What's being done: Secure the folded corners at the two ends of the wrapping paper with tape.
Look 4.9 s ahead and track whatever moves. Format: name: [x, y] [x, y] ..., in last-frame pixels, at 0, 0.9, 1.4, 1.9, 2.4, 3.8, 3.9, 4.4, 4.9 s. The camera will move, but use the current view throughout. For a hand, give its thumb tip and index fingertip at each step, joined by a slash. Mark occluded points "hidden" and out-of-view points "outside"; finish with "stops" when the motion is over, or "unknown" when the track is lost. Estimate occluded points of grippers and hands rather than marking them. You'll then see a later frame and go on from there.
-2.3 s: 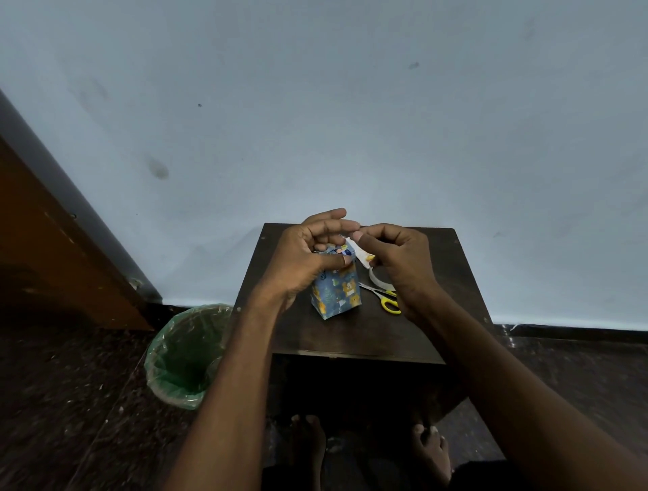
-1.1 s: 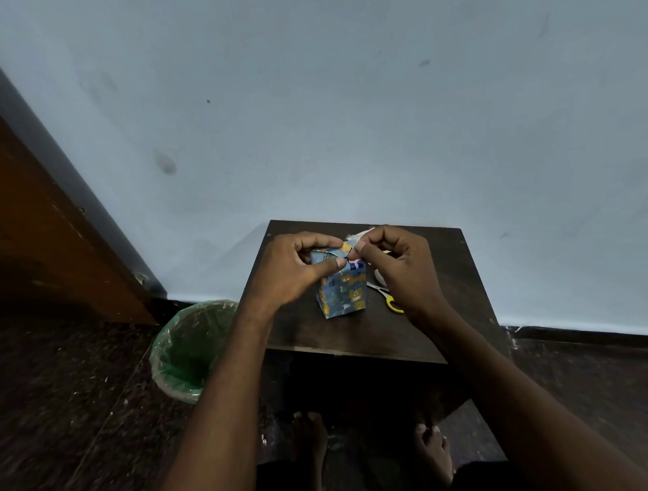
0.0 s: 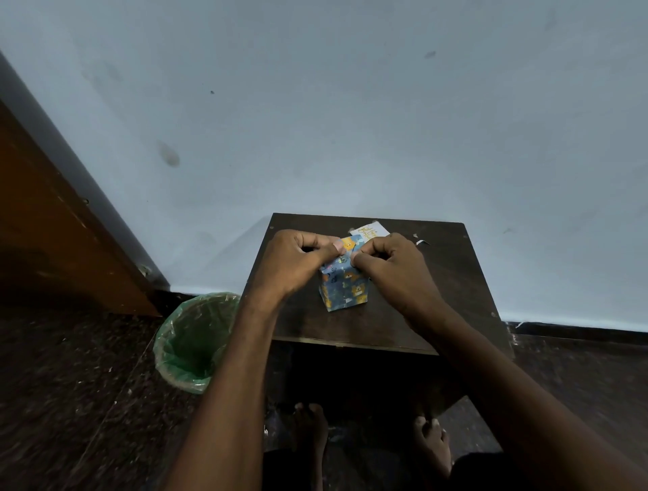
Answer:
roll of clear tape: hidden hidden hidden hidden hidden [394, 245] [393, 244] [382, 237] [399, 253]
left hand: [337, 243]/[339, 253] [348, 255]/[345, 248] [344, 255]/[344, 249] [349, 256]/[346, 250] [329, 246]/[349, 241] [340, 233]/[360, 224] [342, 237]/[365, 227] [358, 225]/[372, 211] [384, 229]/[384, 234]
right hand: [359, 257]/[359, 271] [358, 263]/[361, 272] [367, 268]/[362, 281] [348, 259]/[378, 269] [351, 261]/[371, 267] [389, 253]/[394, 260] [385, 239]/[388, 246] [392, 259]/[381, 244] [417, 237]/[396, 232]

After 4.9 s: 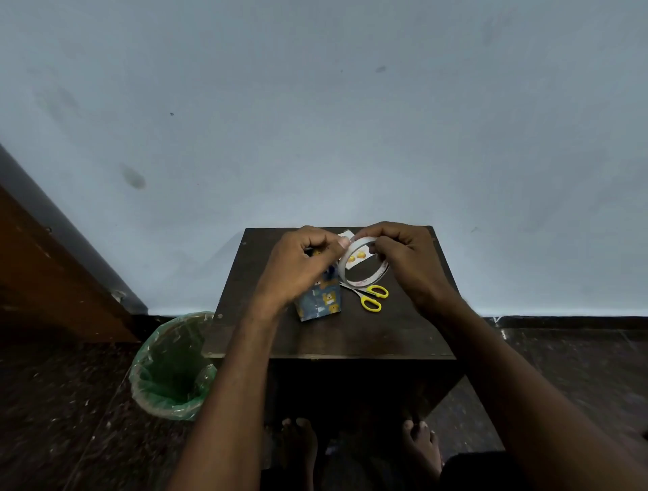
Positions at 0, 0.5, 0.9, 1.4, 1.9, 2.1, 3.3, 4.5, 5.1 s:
roll of clear tape: [362, 262] [349, 274] [357, 273] [355, 267] [350, 266] [353, 272] [334, 283] [351, 276] [346, 276]
left hand: [346, 240]/[348, 244] [333, 238]/[337, 240] [328, 237]/[331, 232] [338, 235]/[340, 237] [328, 235]/[333, 233] [329, 240]/[336, 238] [330, 234]/[336, 241] [333, 238]/[346, 240] [331, 232]/[337, 233]
right hand: [379, 245]/[358, 242] [353, 252]/[340, 254] [357, 248]/[341, 250] [361, 243]/[345, 238] [353, 238]/[346, 238] [358, 236]/[348, 242] [348, 254]/[338, 262] [348, 252]/[333, 252] [349, 253]/[336, 256]

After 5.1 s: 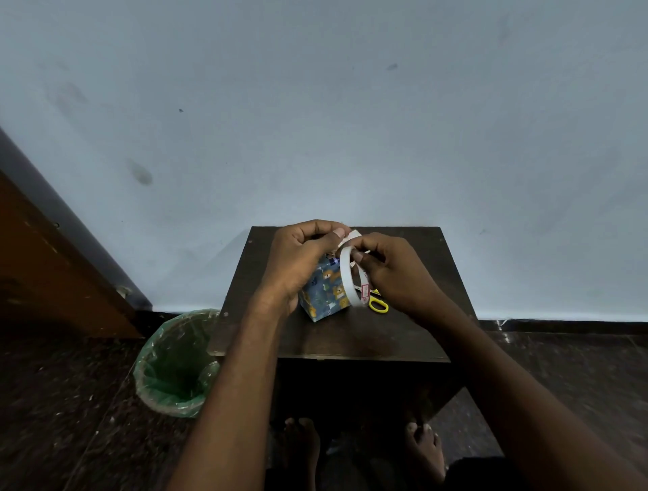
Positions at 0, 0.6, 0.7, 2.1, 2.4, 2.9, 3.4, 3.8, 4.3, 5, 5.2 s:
yellow-handled scissors: [376, 299] [376, 299] [376, 299] [381, 257] [379, 262] [379, 263] [377, 259] [383, 254] [381, 293] stops
left hand: [340, 232]/[346, 232] [346, 237]/[343, 220] [349, 239]/[343, 221] [351, 250]/[350, 234] [349, 248]/[349, 233] [352, 253]/[355, 233] [355, 254]/[354, 228] [352, 251]/[340, 216] [352, 251]/[342, 219] [346, 239]/[322, 212] [349, 243]/[328, 215]
right hand: [358, 253]/[344, 256] [359, 250]/[347, 259] [360, 252]/[346, 257] [397, 268]/[375, 259] [387, 272]/[373, 260] [385, 274]/[369, 254] [387, 265]/[369, 252] [386, 268]/[378, 249] [370, 273]/[360, 254] [367, 259]/[359, 257] [370, 254]/[360, 253]

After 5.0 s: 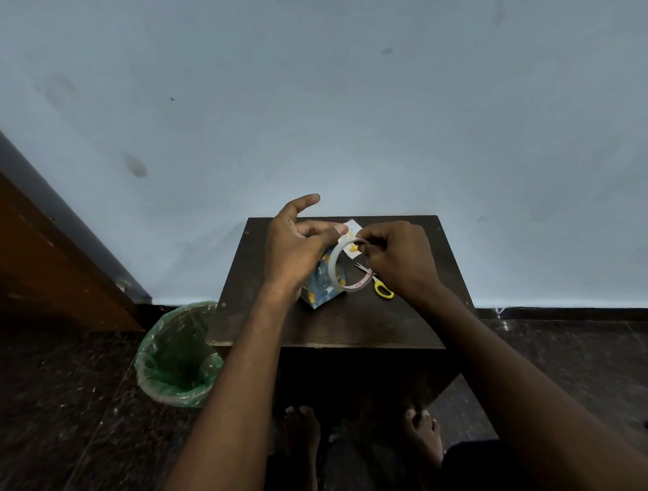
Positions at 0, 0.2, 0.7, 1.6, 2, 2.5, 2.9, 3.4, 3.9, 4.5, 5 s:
roll of clear tape: [350, 264] [352, 260] [359, 253] [385, 254] [388, 255] [394, 255] [399, 256] stops
left hand: [342, 227]/[317, 200] [344, 232]/[324, 203] [336, 240]/[315, 199] [331, 265]/[316, 203] [328, 267]/[332, 230] [329, 265]/[333, 230] [327, 256]/[323, 222] [316, 234]/[318, 232] [322, 230]/[321, 233] [315, 221]/[318, 230] [312, 237]/[319, 230]
right hand: [363, 248]/[355, 246] [365, 243]/[356, 241] [377, 235]/[362, 228] [382, 255]/[392, 266] [351, 222]/[340, 211] [338, 232]/[337, 231] [337, 238]/[332, 234] [329, 242]/[330, 241] [330, 242]/[327, 245] stops

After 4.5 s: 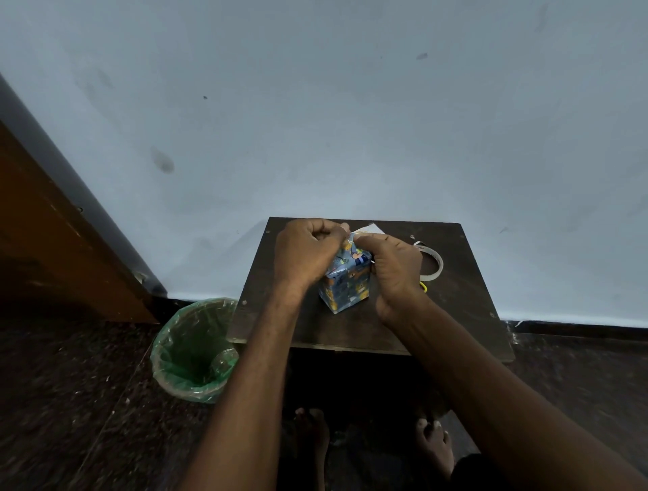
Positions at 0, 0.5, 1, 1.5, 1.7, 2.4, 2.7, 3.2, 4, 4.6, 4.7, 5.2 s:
roll of clear tape: [427, 263] [427, 263] [427, 263] [427, 263] [427, 263] [409, 256] [408, 255] [391, 246] [402, 263] [390, 260] [388, 260] [393, 266]
left hand: [343, 224]/[345, 233] [339, 240]/[345, 233] [347, 236]/[343, 234] [322, 233]/[326, 224] [334, 240]/[334, 232] [338, 234]/[353, 232] [330, 235]/[355, 221] [362, 228]/[373, 212] [365, 225]/[375, 227] [362, 218]/[370, 219] [361, 217]/[367, 219] [376, 230]/[374, 217]
right hand: [353, 244]/[353, 244] [353, 243]/[351, 247] [353, 240]/[362, 244] [357, 237]/[361, 252] [356, 251]/[352, 253] [393, 268]/[411, 278] [410, 273]/[407, 281] [397, 226]/[391, 244] [400, 218]/[404, 248] [382, 244]/[374, 245] [382, 246]/[373, 247] [387, 249]/[378, 252]

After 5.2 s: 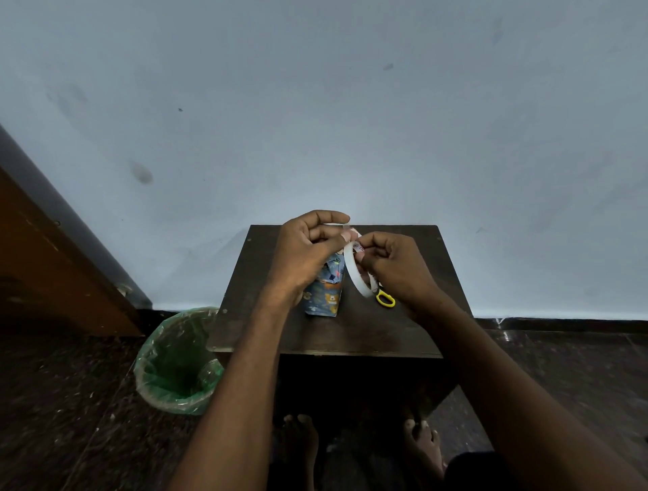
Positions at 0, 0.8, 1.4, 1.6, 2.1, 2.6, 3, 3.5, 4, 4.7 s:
yellow-handled scissors: [383, 296] [383, 296] [383, 296] [383, 296] [383, 296] [383, 296] [383, 296] [383, 296] [377, 289] [379, 247]
right hand: [361, 253]/[352, 256] [366, 254]/[356, 251] [366, 248]/[351, 241] [361, 249]/[349, 241] [361, 255]/[352, 252] [365, 258]/[354, 253] [366, 255]/[356, 252] [368, 253]/[355, 248] [384, 293]/[379, 288] [397, 255]/[374, 248]

